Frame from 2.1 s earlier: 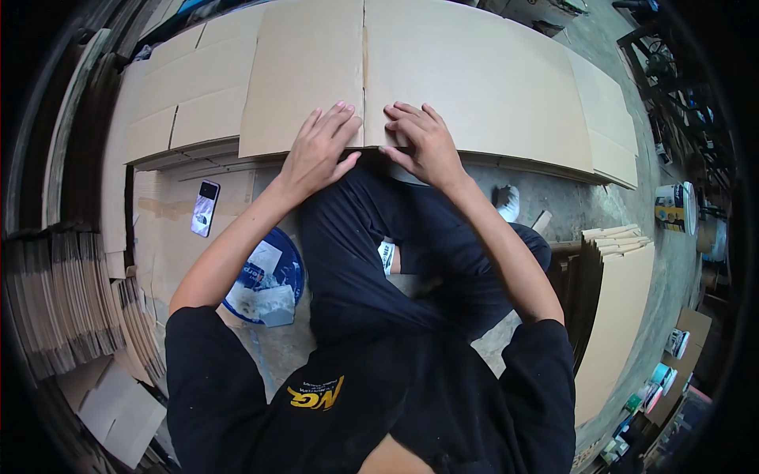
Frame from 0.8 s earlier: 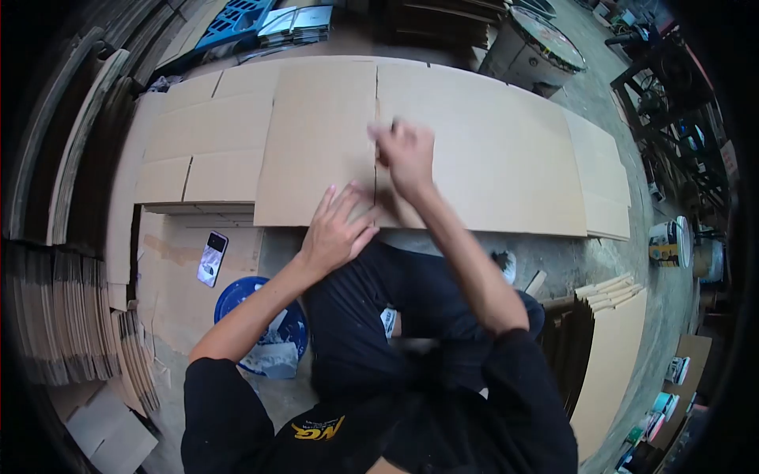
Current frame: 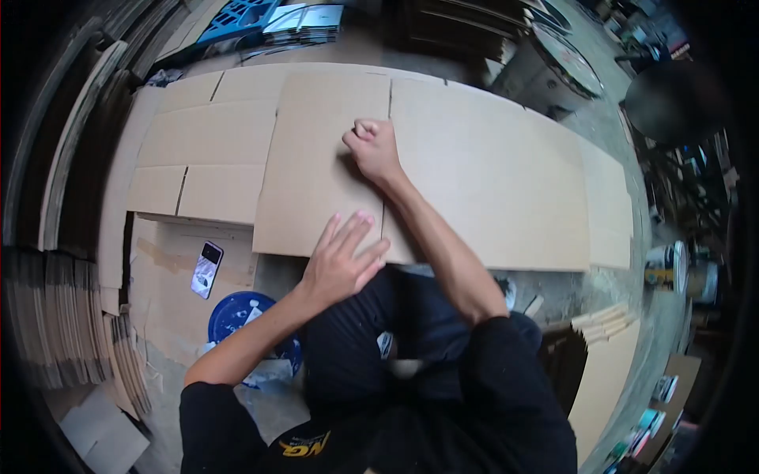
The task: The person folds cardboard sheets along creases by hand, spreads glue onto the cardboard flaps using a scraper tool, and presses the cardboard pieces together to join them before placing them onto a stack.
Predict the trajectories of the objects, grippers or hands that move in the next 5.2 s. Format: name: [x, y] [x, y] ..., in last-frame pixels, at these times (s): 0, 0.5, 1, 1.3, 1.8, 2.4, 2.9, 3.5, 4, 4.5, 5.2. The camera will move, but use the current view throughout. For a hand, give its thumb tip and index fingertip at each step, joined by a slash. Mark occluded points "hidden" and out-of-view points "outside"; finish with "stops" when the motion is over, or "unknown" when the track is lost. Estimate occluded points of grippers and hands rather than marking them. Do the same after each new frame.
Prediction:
folded cardboard box: [421, 172] [421, 172] [438, 178] [436, 179] [437, 178] [447, 184] [486, 209] [492, 201] [585, 292] [617, 380] [586, 397]
left hand: [376, 272]/[384, 250] [373, 263]/[369, 241] [366, 259]/[364, 249] unknown
right hand: [351, 137]/[369, 148] [414, 264]/[415, 253] [409, 262]/[417, 255] [407, 262]/[418, 256] [408, 264]/[419, 256] [419, 263]/[420, 257] [483, 309]/[481, 299] [479, 283]/[473, 261] [541, 394]/[562, 361] [594, 448]/[597, 447] [583, 421]/[572, 423]

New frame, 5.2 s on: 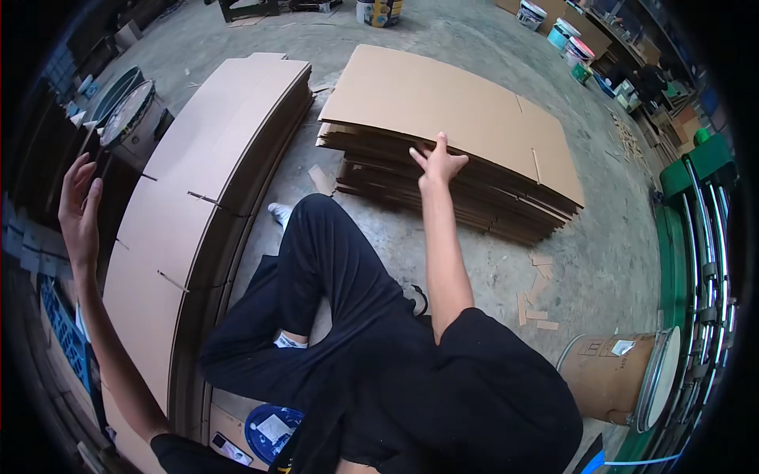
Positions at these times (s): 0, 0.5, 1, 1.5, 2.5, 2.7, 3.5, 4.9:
folded cardboard box: [457, 116] [454, 115] [436, 106] stops
bundle of slotted cardboard sheets: [166, 219] [166, 219] [166, 219] [166, 219] [151, 224] [152, 227] [149, 239] [154, 237]
left hand: [94, 179]/[85, 157] [103, 220]/[93, 198] [102, 278]/[93, 260] [131, 285]/[126, 274] [121, 264]/[116, 265] [121, 265]/[114, 266] [110, 262]/[111, 273] [120, 267]/[116, 277]
right hand: [445, 134]/[450, 147] [419, 121]/[422, 109] [414, 135]/[409, 122] [379, 128]/[376, 118] [192, 277]/[205, 295] [195, 278]/[203, 291] [198, 279]/[204, 288] [204, 283]/[212, 288]

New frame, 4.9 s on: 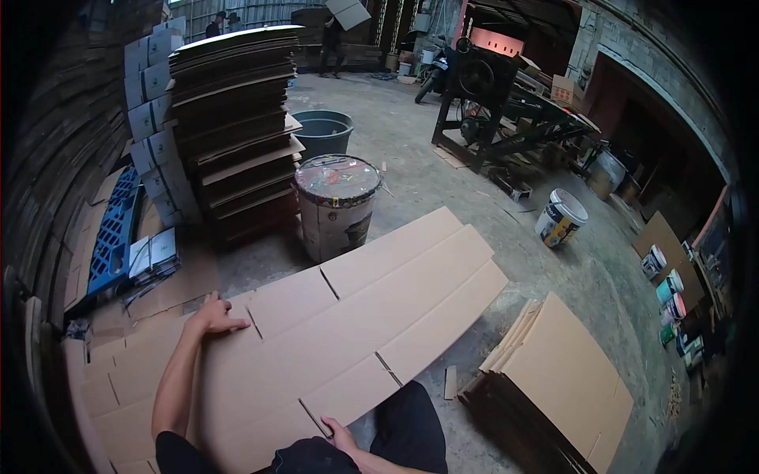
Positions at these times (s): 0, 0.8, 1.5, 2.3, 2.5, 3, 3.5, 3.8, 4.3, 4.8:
bundle of slotted cardboard sheets: [308, 346] [304, 359] [310, 357] [303, 325] [301, 315] [311, 316] [319, 320] [318, 325] [305, 329] [228, 361]
left hand: [246, 326]/[226, 316] [241, 345]/[216, 324] [236, 362]/[214, 334] [154, 367]/[123, 327] [153, 354]/[126, 308] [153, 376]/[130, 331] [159, 374]/[142, 305] [164, 364]/[147, 304] [155, 333]/[153, 330] [195, 313]/[200, 288]
right hand: [323, 415]/[320, 417] [330, 424]/[309, 429] [332, 421]/[311, 417] [377, 341]/[367, 342] [502, 232]/[502, 231] [504, 183]/[501, 188] [508, 186]/[500, 190] [507, 187]/[499, 186] [452, 191]/[449, 174] [302, 301]/[271, 283]

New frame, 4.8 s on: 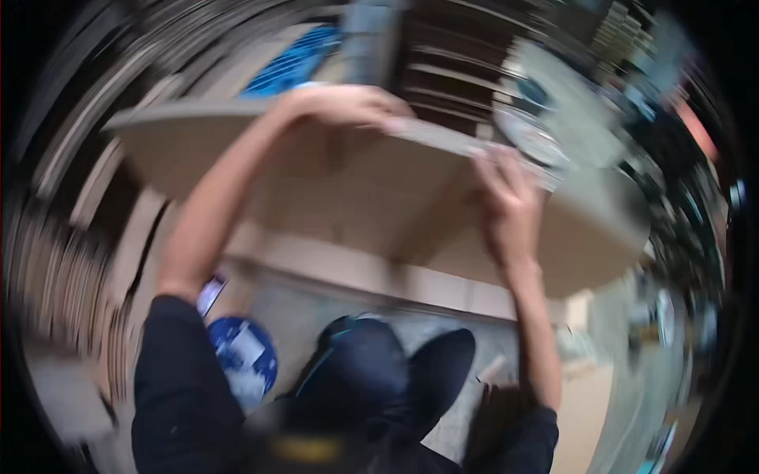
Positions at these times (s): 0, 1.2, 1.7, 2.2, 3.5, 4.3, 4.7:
bundle of slotted cardboard sheets: [379, 196] [332, 204] [330, 205] [336, 199] stops
left hand: [399, 132]/[403, 125] [389, 127]/[395, 123] [393, 124]/[398, 119] [391, 125]/[396, 120] [383, 121]/[386, 122] [377, 115]/[368, 126] [372, 117]/[369, 122]
right hand: [488, 188]/[479, 155] [474, 165]/[470, 145] [456, 170]/[465, 149] [473, 163]/[467, 143] [478, 165]/[474, 143] [454, 170]/[467, 150] [475, 159]/[476, 132]

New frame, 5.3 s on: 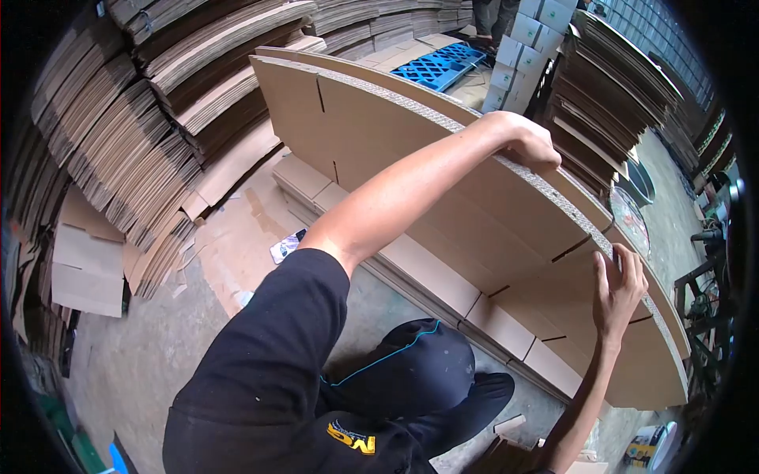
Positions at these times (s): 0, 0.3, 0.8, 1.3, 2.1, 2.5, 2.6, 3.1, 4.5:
bundle of slotted cardboard sheets: [486, 228] [490, 232] [488, 231] [487, 231] [487, 231] [492, 238] [492, 239] [520, 242] [589, 280]
left hand: [551, 169]/[535, 169] [556, 182]/[537, 181] [556, 180]/[539, 180] [554, 176]/[534, 174] [554, 180]/[538, 170] [557, 182]/[537, 176] [558, 183]/[537, 177] [565, 195]/[548, 182] [506, 179]/[489, 139]
right hand: [604, 255]/[617, 245] [602, 254]/[616, 235] [602, 252]/[612, 232] [594, 249]/[614, 242] [606, 255]/[621, 233] [607, 257]/[623, 240] [606, 259]/[621, 242] [608, 264]/[627, 252] [628, 308]/[651, 299]

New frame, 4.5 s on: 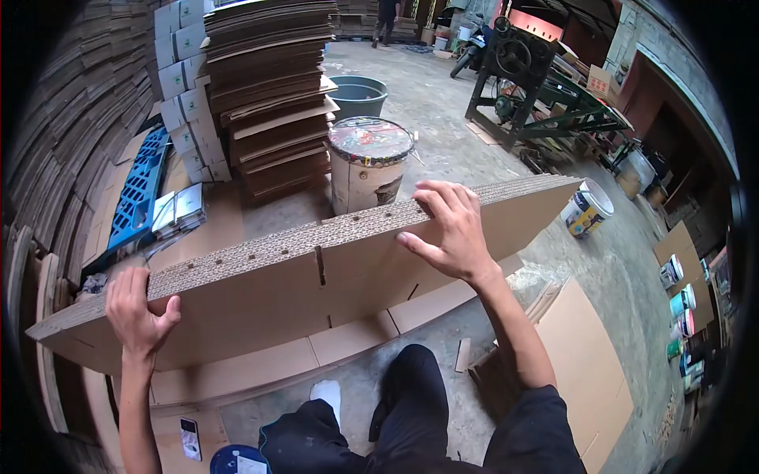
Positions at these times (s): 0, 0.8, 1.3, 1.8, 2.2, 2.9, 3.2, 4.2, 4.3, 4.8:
bundle of slotted cardboard sheets: [324, 278] [324, 280] [323, 278] [324, 284] [330, 274] [284, 329] [257, 341] [235, 353] stops
left hand: [179, 296]/[145, 278] [178, 298]/[143, 280] [178, 295]/[144, 278] [154, 308]/[125, 279] [132, 300]/[109, 278] [222, 267]/[211, 283] [208, 261]/[197, 258] [257, 464]/[284, 468] [263, 467]/[285, 468] outside
right hand: [401, 237]/[419, 197] [397, 227]/[421, 202] [411, 203]/[418, 202] [414, 206]/[421, 206] [417, 192]/[419, 195] [347, 208]/[363, 214] [352, 211]/[367, 216] [279, 398]/[262, 390] stops

